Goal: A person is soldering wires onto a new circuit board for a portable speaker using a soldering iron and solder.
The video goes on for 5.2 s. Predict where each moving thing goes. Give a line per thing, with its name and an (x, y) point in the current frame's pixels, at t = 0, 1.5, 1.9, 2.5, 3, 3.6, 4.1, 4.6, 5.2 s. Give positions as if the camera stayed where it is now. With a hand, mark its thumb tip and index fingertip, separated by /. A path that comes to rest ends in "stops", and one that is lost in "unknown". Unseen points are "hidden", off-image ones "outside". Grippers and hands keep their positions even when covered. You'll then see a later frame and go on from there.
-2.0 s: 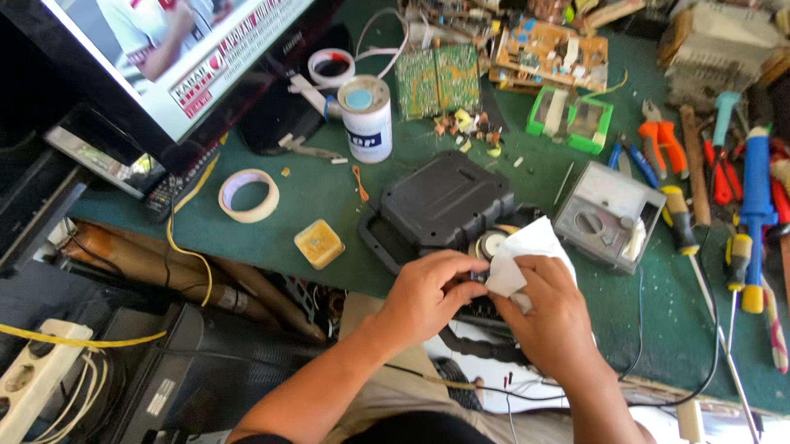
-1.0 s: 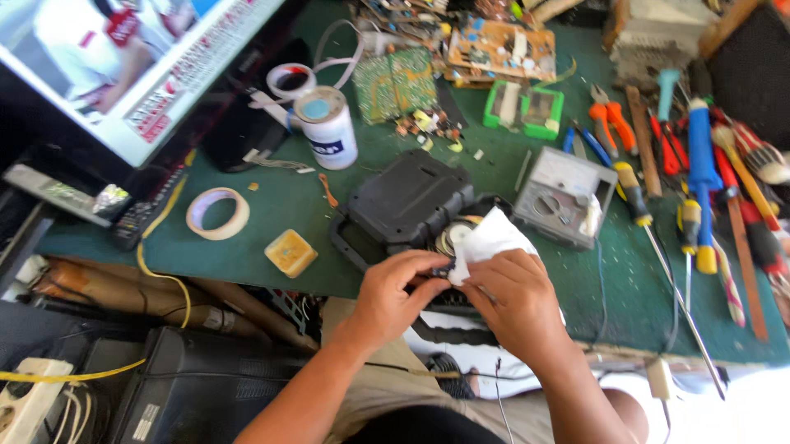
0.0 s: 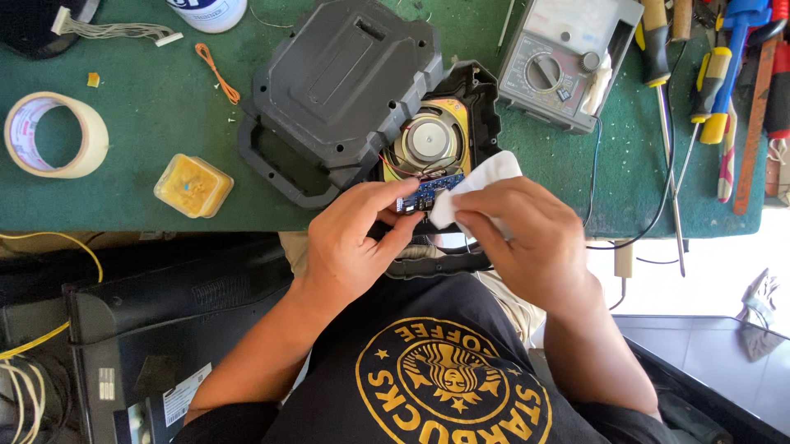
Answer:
white tissue: (479, 183) (484, 158) (489, 160) (512, 161) (511, 168) (465, 194) (532, 210) (448, 203) (488, 197)
small blue circuit board: (427, 194) (407, 198) (408, 199) (407, 199) (409, 202) (417, 196) (426, 193) stops
right hand: (461, 210)/(457, 205) (438, 198)/(436, 200) (438, 199)/(437, 199) (440, 199)/(447, 204) (438, 200)/(443, 203) (463, 191)/(457, 188) (548, 186)/(551, 155) (457, 211)/(438, 214) (483, 198)/(465, 200)

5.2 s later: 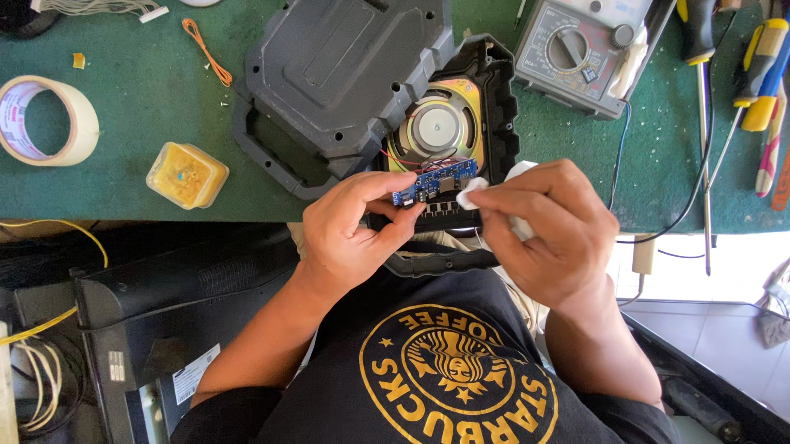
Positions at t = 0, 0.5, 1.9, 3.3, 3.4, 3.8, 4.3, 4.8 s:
white tissue: (496, 192) (453, 191) (471, 173) (354, 312) (304, 308) (325, 286) (303, 293) (113, 268)
white USB charging cable: hidden hidden hidden (556, 295) (556, 295) (556, 295) (643, 375) (544, 329)
left hand: (417, 206)/(409, 182) (419, 203)/(408, 176) (420, 192)/(404, 159) (338, 322)/(343, 281) (245, 308)/(262, 285) (285, 286)/(280, 263) (290, 262)/(307, 229) (45, 279)/outside
right hand: (491, 193)/(471, 196) (454, 205)/(435, 201) (450, 192)/(447, 194) (686, 340)/(682, 330) (643, 336)/(643, 332) (546, 342)/(536, 343) (688, 365)/(677, 362) (559, 310)/(571, 284)

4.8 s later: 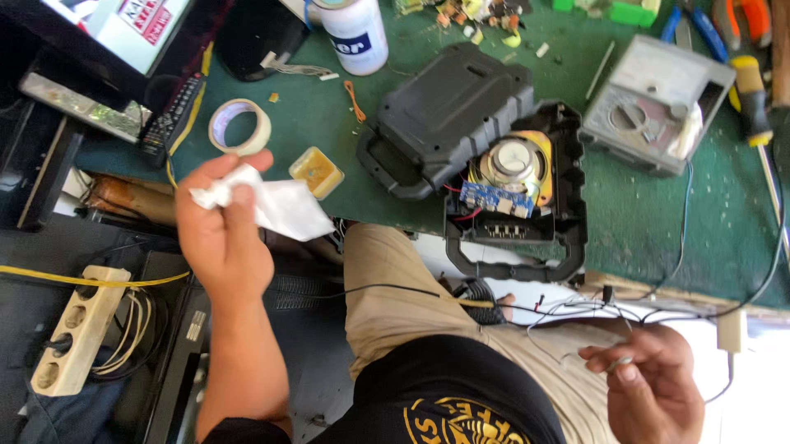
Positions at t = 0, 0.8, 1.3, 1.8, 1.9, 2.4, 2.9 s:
white tissue: (269, 203) (340, 108) stops
small blue circuit board: (496, 200) (496, 200) (488, 199) (509, 209) (505, 205) (500, 194) (499, 197)
white USB charging cable: (605, 359) (626, 367) (607, 351) (539, 251) (538, 251) (518, 223) (514, 223)
left hand: (244, 185)/(232, 157) (469, 209)/(495, 188) (488, 215)/(496, 179) (486, 218)/(499, 189) (485, 214)/(496, 187) stops
right hand: (624, 372)/(638, 343) (625, 382)/(631, 361) (593, 367)/(604, 339) (545, 261)/(557, 252) (551, 258)/(557, 253) (544, 231)/(547, 230) (538, 229)/(541, 225)

